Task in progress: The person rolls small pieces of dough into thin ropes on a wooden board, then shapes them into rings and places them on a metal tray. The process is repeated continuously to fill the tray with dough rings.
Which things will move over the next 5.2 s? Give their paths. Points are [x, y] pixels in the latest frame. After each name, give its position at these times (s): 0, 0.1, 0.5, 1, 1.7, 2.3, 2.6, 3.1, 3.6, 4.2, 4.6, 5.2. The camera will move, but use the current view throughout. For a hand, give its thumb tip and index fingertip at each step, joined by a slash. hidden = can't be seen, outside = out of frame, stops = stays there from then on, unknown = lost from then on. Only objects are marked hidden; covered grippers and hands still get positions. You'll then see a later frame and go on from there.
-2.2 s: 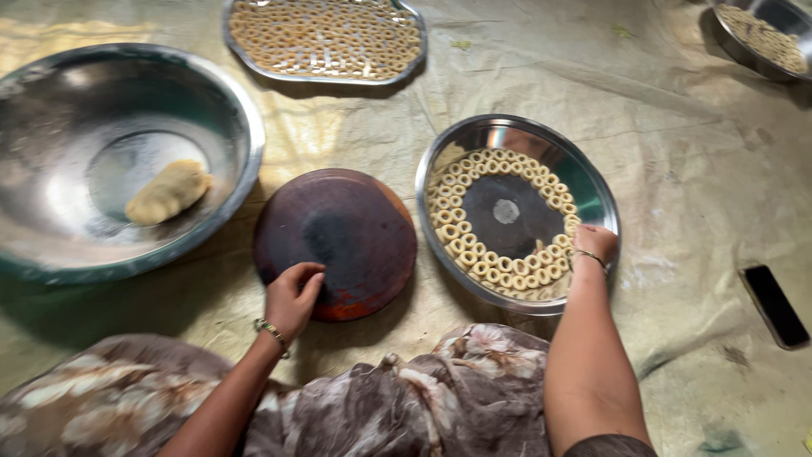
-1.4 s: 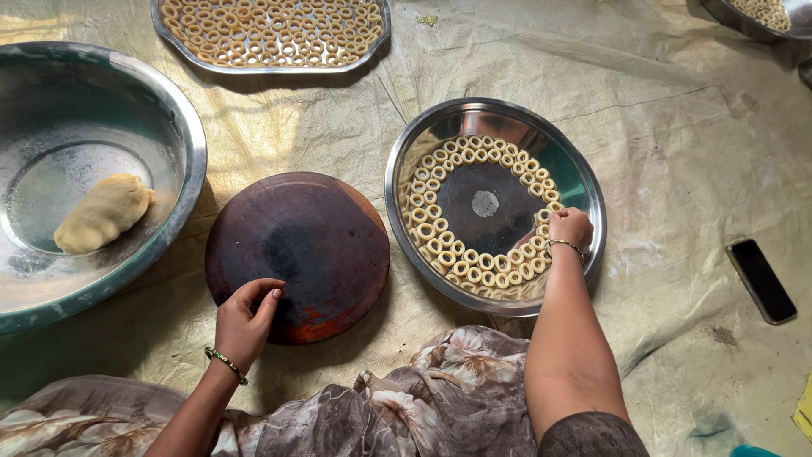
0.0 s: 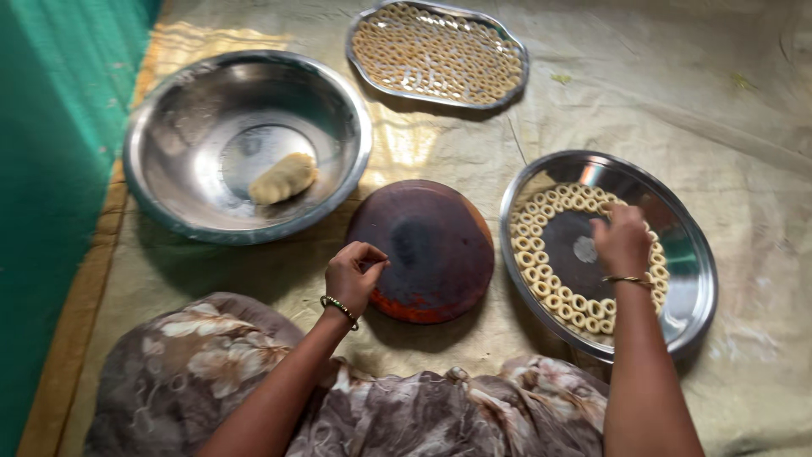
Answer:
large dough lump: [282, 179] [282, 179] [282, 179] [308, 175] [297, 158] [418, 228] [424, 251] hidden hidden [418, 261] [391, 272] [410, 291]
left hand: [386, 261]/[379, 260] [375, 251]/[361, 255] [328, 221]/[312, 210] [326, 191]/[288, 152] [317, 181]/[280, 160] [424, 255]/[403, 216] [418, 291]/[411, 224] [421, 273]/[414, 219] [429, 256]/[416, 231] [422, 328]/[417, 265] [429, 282]/[434, 249] [431, 296]/[435, 260]
right hand: [593, 222]/[604, 208] [548, 223]/[557, 205] [403, 291]/[405, 266] [409, 306]/[397, 275] [400, 295]/[393, 266] [460, 231]/[460, 224] [430, 252]/[442, 225] [421, 234]/[422, 220] [428, 216]/[428, 224] [430, 296]/[438, 259] [441, 265]/[438, 247] [426, 264]/[417, 248]

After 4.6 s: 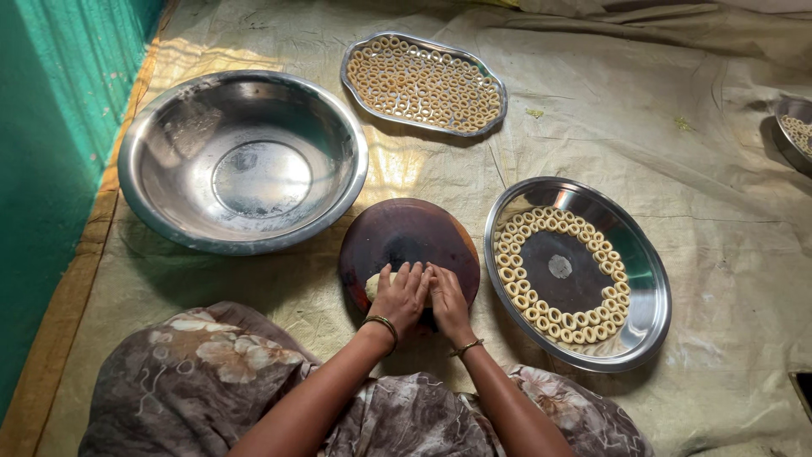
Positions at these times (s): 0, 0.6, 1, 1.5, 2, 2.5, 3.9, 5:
large dough lump: [387, 284] [409, 299] [406, 311] [433, 303] [418, 309] [283, 205] [297, 179] [297, 179]
small dough piece: hidden hidden hidden [448, 278] [460, 278] [441, 295] [265, 185] [322, 207]
large steel bowl: [242, 161] [242, 161] [242, 161] [242, 161] [242, 161] [242, 161] [288, 175] [273, 175]
left hand: [422, 295]/[428, 263] [427, 306]/[429, 274] [424, 332]/[425, 295] [446, 327]/[433, 282] [441, 315]/[418, 293] [273, 174]/[272, 187] [192, 226]/[159, 236] [198, 229]/[154, 227]
right hand: [434, 279]/[431, 263] [426, 273]/[417, 259] [414, 280]/[416, 282] [463, 256]/[450, 271] [489, 250]/[468, 259] [452, 265]/[441, 269] [265, 196]/[271, 167] [335, 196]/[326, 186]

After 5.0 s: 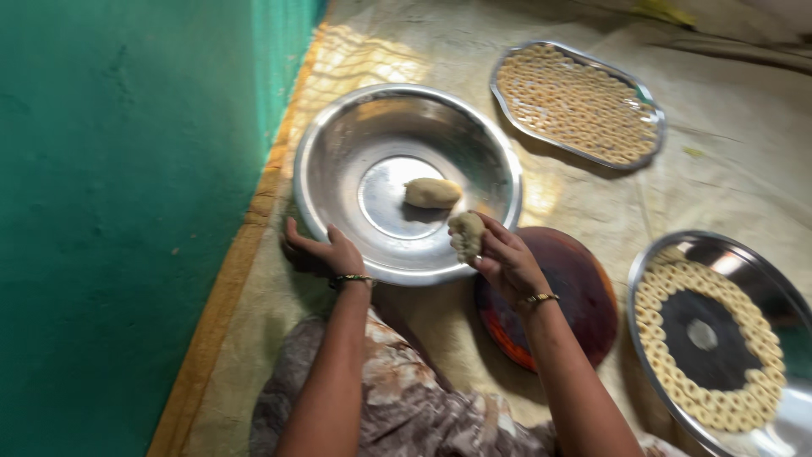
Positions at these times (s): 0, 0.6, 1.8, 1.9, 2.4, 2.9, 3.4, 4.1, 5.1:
small dough piece: [466, 236] hidden [537, 309] [540, 298] [537, 292] [535, 286] [552, 318] hidden [543, 343]
large steel bowl: [407, 184] [401, 186] [401, 186] [401, 186] [401, 186] [401, 186] [391, 175] [385, 163] [385, 163]
left hand: [330, 229]/[292, 222] [529, 298]/[529, 271] [514, 295]/[513, 291] [518, 304]/[515, 293] [482, 315]/[487, 302] [484, 310]/[492, 299] [406, 247]/[407, 250] [490, 318]/[469, 294] [487, 318]/[465, 294]
right hand: [487, 230]/[470, 212] [558, 308]/[543, 283] [570, 315]/[575, 292] [536, 312]/[554, 287] [526, 269]/[543, 275] [509, 303]/[534, 284] [517, 343]/[532, 324] [524, 271]/[544, 246] [498, 377]/[529, 337]

